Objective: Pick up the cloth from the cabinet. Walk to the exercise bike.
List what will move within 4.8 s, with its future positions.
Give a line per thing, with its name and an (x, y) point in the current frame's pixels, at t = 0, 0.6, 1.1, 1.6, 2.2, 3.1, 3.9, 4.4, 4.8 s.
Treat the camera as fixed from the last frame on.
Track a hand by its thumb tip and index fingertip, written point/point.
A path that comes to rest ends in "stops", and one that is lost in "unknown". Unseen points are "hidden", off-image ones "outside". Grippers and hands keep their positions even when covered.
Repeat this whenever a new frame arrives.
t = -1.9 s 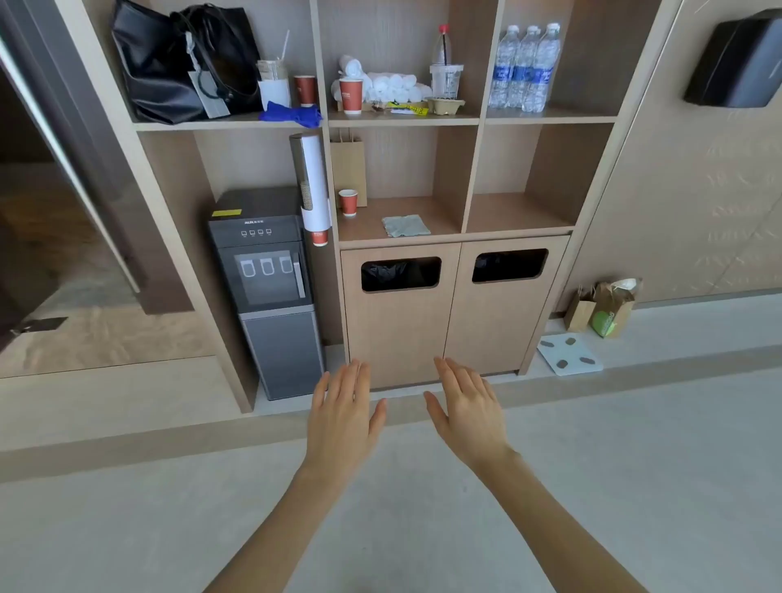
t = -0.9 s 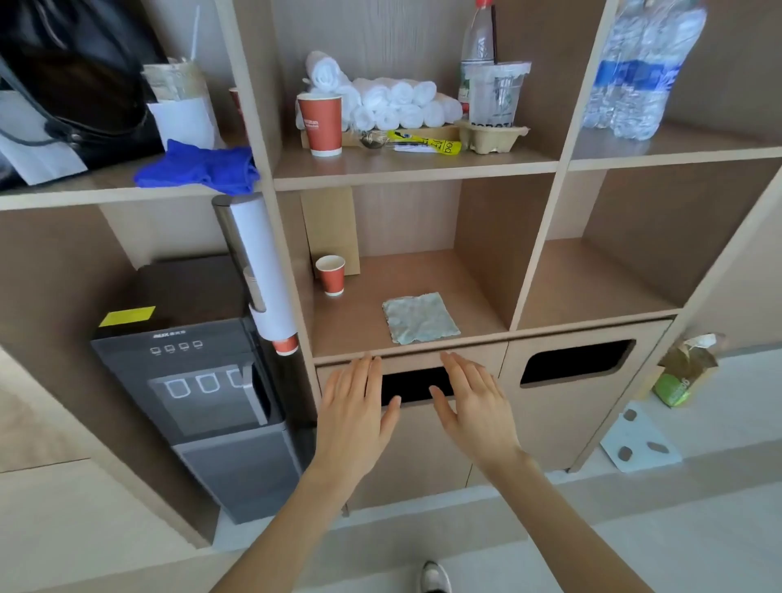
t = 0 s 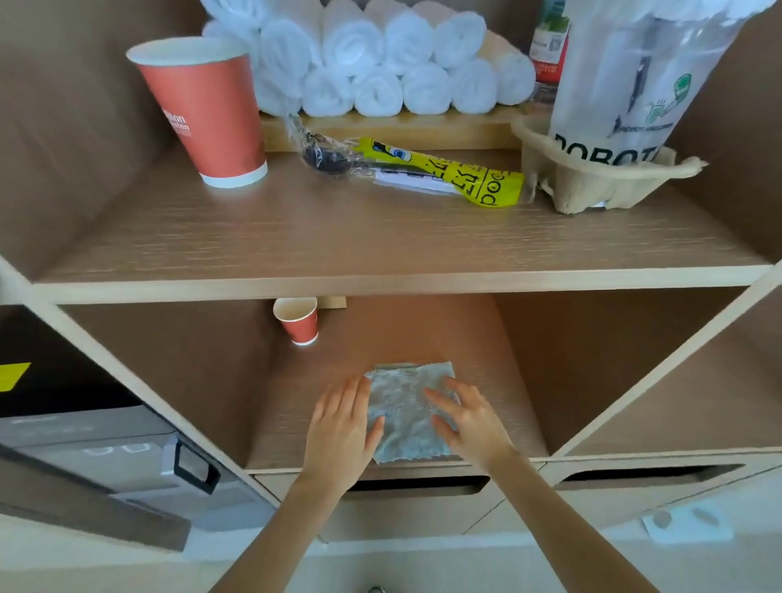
light blue-grey cloth: (411, 411) (412, 413) (412, 412) (410, 414) (406, 413) (287, 498) hidden hidden hidden
left hand: (379, 414)/(361, 389) (373, 397)/(355, 377) (372, 391)/(357, 370) (370, 389)/(355, 371) (367, 399)/(352, 373) (225, 562)/(176, 546) unknown
right hand: (434, 419)/(425, 395) (439, 418)/(418, 393) (435, 416)/(412, 400) (429, 419)/(410, 394) (417, 415)/(403, 385) (286, 509)/(249, 490) unknown

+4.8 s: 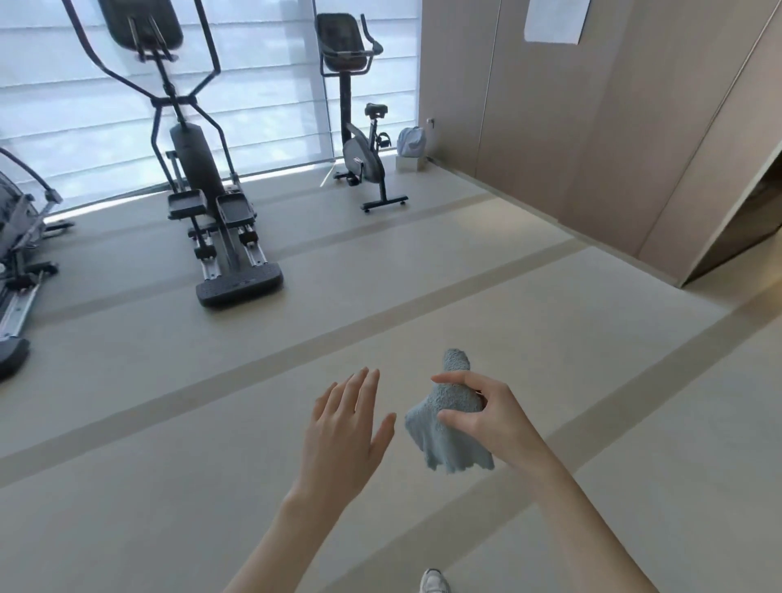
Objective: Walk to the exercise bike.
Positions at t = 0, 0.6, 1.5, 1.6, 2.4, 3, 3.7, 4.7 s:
light blue-grey cloth: (448, 417) (388, 230) (359, 135) (357, 128) (326, 99) (311, 86) (290, 74) (285, 65)
left hand: (387, 410)/(369, 377) (356, 232)/(342, 224) (342, 138)/(334, 134) (339, 133)/(331, 129) (311, 104)/(305, 104) (299, 89)/(293, 88) (281, 79)/(278, 78) (278, 67)/(276, 66)
right hand: (440, 416)/(430, 381) (384, 231)/(377, 211) (357, 137)/(353, 124) (355, 130)/(351, 118) (325, 100)/(322, 91) (309, 86)/(307, 79) (289, 74)/(288, 69) (284, 65)/(283, 61)

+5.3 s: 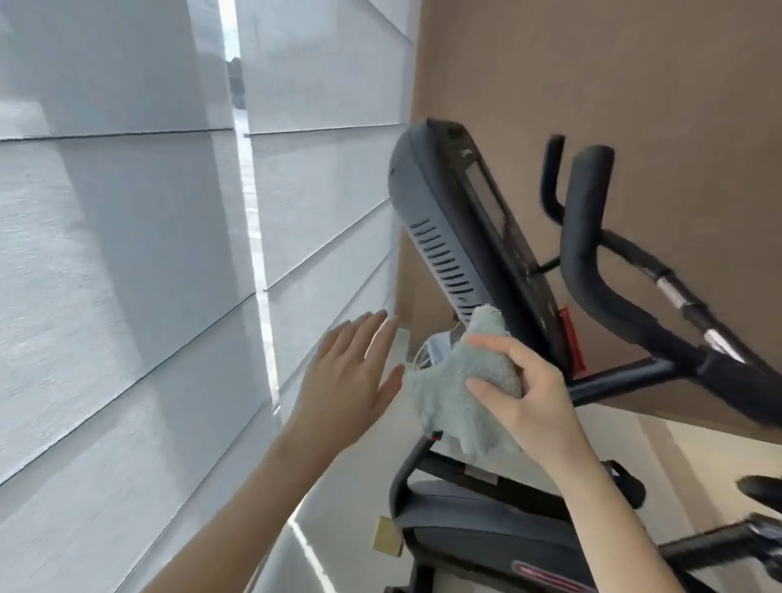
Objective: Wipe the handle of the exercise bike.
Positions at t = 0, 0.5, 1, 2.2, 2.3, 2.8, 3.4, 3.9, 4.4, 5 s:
light blue-grey cloth: (466, 386) (536, 305) (639, 172) (590, 164) (592, 165) (579, 160) (584, 180) (579, 165) (592, 243) (580, 171)
left hand: (398, 357)/(386, 319) (481, 273)/(478, 233) (483, 255)/(487, 225) (483, 247)/(487, 233) (483, 247)/(487, 234) (482, 249)/(487, 235) (480, 249)/(488, 236) (479, 248)/(486, 240) stops
right hand: (466, 381)/(464, 344) (544, 306)/(557, 265) (660, 192)/(659, 88) (574, 144)/(572, 124) (569, 137)/(564, 124) (563, 165)/(574, 131) (559, 216)/(574, 210) (551, 193)/(567, 182) (562, 283)/(556, 280) (562, 198)/(566, 172)

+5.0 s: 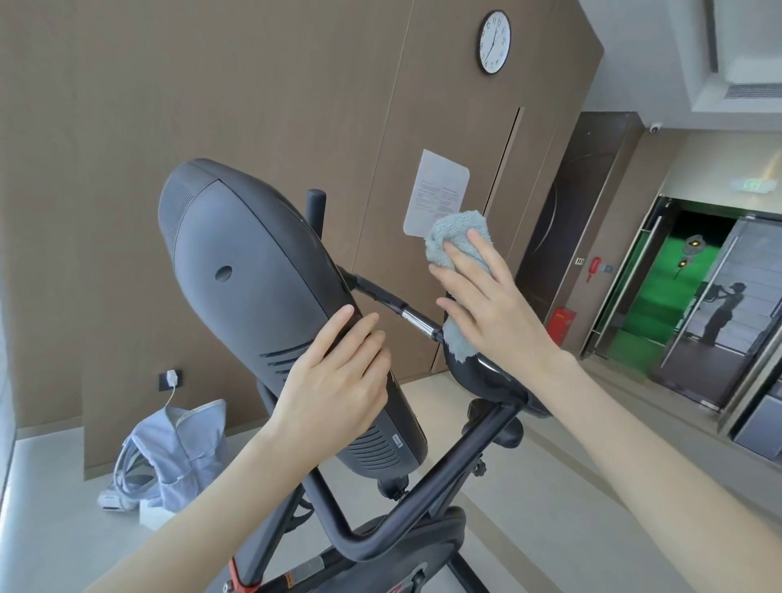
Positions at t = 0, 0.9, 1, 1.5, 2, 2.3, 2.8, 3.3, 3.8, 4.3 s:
light blue-grey cloth: (458, 265) (462, 342) (465, 334) (459, 327) (458, 306) (488, 297) (487, 375) (498, 361) (499, 334) (499, 324)
right hand: (445, 291)/(440, 263) (473, 386)/(443, 350) (480, 374)/(446, 338) (476, 372)/(442, 345) (476, 349)/(446, 321) (507, 317)/(472, 282) (512, 391)/(479, 338) (490, 355)/(484, 306) (480, 330)/(474, 280) (482, 318)/(476, 267)

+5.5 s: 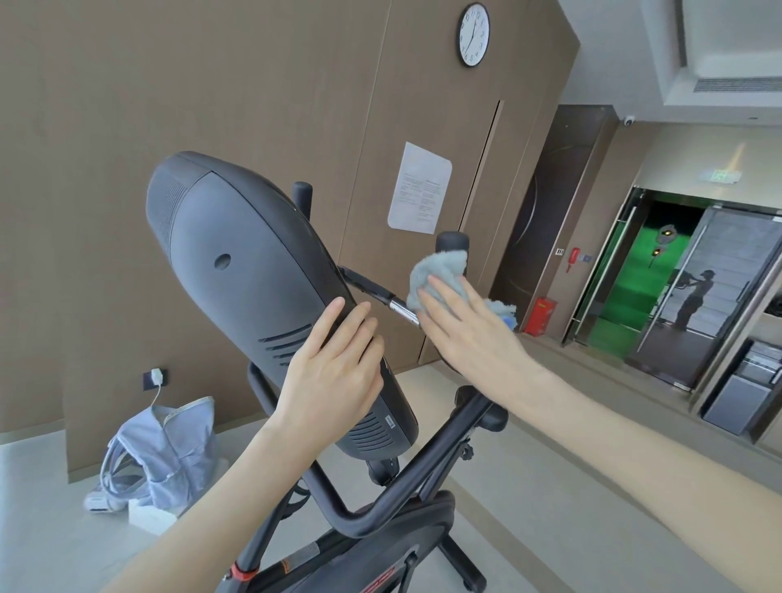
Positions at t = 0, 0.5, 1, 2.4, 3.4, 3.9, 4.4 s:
light blue-grey cloth: (445, 286) (477, 276) (494, 319) (477, 361) (464, 280) (470, 320) (454, 328)
left hand: (367, 351)/(359, 338) (365, 353)/(360, 335) (371, 358)/(363, 333) (451, 331)/(450, 291) (463, 343)/(451, 300) (469, 350)/(455, 302) (467, 354)/(453, 304)
right hand: (457, 337)/(431, 304) (496, 295)/(467, 233) (508, 325)/(488, 273) (498, 375)/(470, 374) (465, 285)/(460, 236) (469, 324)/(461, 291) (452, 336)/(439, 288)

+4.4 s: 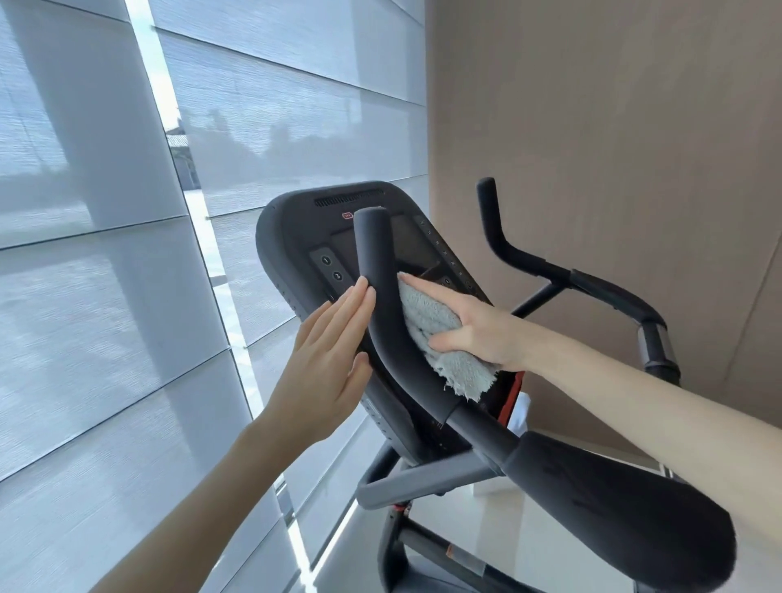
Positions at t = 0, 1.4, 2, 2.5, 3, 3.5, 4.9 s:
light blue-grey cloth: (440, 336) (452, 264) (459, 361) (499, 390) (547, 425) (549, 471) (673, 571)
left hand: (358, 350)/(370, 292) (357, 344)/(371, 291) (356, 347)/(369, 291) (358, 345)/(369, 290) (390, 403)/(406, 354) (404, 423)/(420, 376) (458, 475)/(474, 429)
right hand: (429, 344)/(395, 276) (460, 268)/(425, 205) (463, 367)/(403, 322) unknown

